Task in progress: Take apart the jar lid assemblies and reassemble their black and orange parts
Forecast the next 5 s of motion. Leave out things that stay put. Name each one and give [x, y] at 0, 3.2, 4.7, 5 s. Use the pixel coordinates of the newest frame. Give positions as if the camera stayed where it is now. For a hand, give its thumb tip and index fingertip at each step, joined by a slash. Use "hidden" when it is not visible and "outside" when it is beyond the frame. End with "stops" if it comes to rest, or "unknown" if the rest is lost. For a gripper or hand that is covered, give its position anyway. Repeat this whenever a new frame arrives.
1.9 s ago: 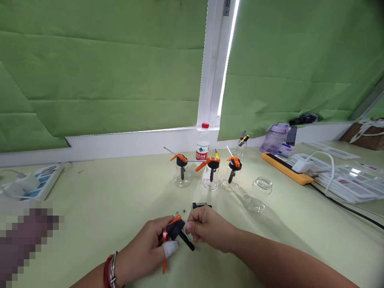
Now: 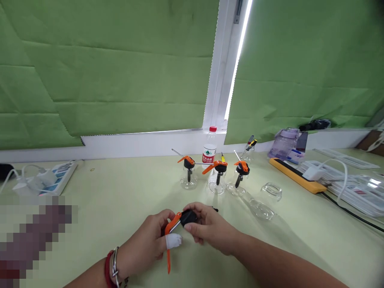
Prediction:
black lid with metal spout: [188, 218] [126, 230] stops
orange lever handle: [169, 230] [167, 246] stops
black lid with metal spout: [242, 169] [169, 251] [162, 224] [162, 222]
orange lever handle: [242, 165] [174, 237] [171, 220] [171, 219]
clear glass jar: [238, 185] hidden [159, 271] [159, 271]
black plastic pump tube: [238, 182] hidden [160, 275] [159, 277]
left hand: [185, 235]/[178, 231] [190, 267]/[190, 237] [175, 227]/[175, 217] [174, 226]/[175, 217]
right hand: [186, 225]/[185, 212] [205, 221]/[199, 216] [199, 206]/[199, 210] [199, 205]/[199, 206]

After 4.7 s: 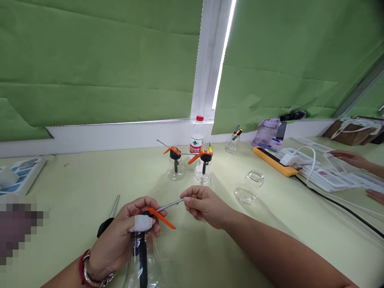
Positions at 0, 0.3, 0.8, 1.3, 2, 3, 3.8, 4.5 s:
black lid with metal spout: [146, 218] [145, 216] [143, 214] [142, 213] [150, 225] [150, 228] [143, 215] [154, 233]
orange lever handle: [156, 213] [155, 212] [153, 209] [153, 208] [159, 201] [161, 203] [148, 189] [162, 200]
clear glass jar: [143, 264] [142, 264] [143, 266] [142, 264] [180, 231] [185, 233] [238, 200] [237, 201]
black plastic pump tube: [143, 268] [143, 270] [143, 269] [143, 267] [176, 228] [179, 234] [173, 203] [188, 225]
small brass nozzle tip: [183, 199] [184, 198] [180, 201] [177, 204] [178, 210] stops
left hand: [157, 221]/[158, 210] [157, 220]/[158, 211] [154, 217]/[155, 207] [154, 216]/[155, 206] [156, 206]/[153, 224] [158, 208]/[152, 227] [146, 196]/[151, 209] [161, 210]/[161, 224]
right hand: [183, 197]/[184, 201] [183, 196]/[184, 197] [182, 213]/[178, 215] [181, 205]/[179, 207] [188, 220]/[183, 216] [192, 264]/[181, 208] [233, 208]/[242, 185] [213, 229]/[202, 219]

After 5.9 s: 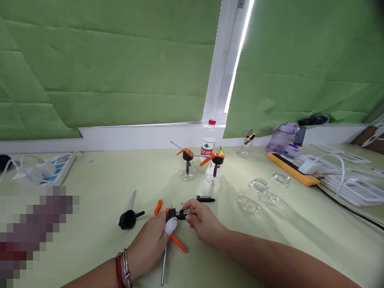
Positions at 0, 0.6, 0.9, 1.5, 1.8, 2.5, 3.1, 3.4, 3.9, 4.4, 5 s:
left hand: [176, 217]/[172, 229] [174, 215]/[169, 231] [174, 216]/[169, 231] [174, 215]/[168, 231] [174, 217]/[168, 233] [174, 217]/[167, 235] [174, 215]/[168, 233] stops

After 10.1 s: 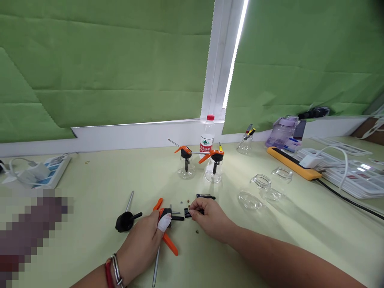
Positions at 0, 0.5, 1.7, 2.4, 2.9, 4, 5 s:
black lid with metal spout: [167, 215] [169, 220] [169, 224] stops
orange lever handle: [169, 242] [169, 251] [168, 257] [168, 257] [168, 257] [169, 259] [168, 261]
black plastic pump tube: [189, 213] [193, 210] [193, 221] [207, 208] [205, 203] stops
small metal nut: [197, 232] [197, 232] [197, 232] [197, 232] [224, 252] hidden [182, 205]
metal coil spring: hidden [185, 215] hidden hidden [204, 201] stops
left hand: [169, 214]/[161, 231] [170, 222]/[164, 237] [171, 227]/[167, 240] [172, 226]/[168, 242] [172, 226]/[169, 241] [172, 225]/[167, 242] [172, 228]/[165, 244]
right hand: [191, 213]/[190, 214] [195, 211]/[195, 212] [190, 228]/[192, 225] [211, 213]/[210, 214] [223, 252]/[224, 242] [195, 221]/[188, 217] [198, 218]/[187, 204]

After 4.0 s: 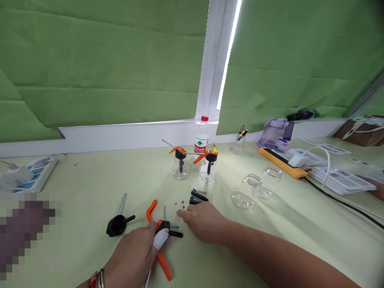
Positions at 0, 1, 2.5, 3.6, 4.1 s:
black lid with metal spout: [164, 227] [165, 228] [185, 272] [181, 281] [172, 235]
orange lever handle: [163, 262] [162, 265] [178, 264] [175, 273] [160, 238]
metal pin: hidden hidden [176, 244] [172, 219] [167, 213]
left hand: [166, 228]/[161, 245] [166, 230]/[159, 247] [192, 287]/[176, 282] outside [174, 242]/[177, 246]
right hand: [190, 222]/[183, 219] [192, 219]/[181, 205] [176, 260]/[177, 251] [184, 231]/[180, 235] [177, 221]/[168, 222]

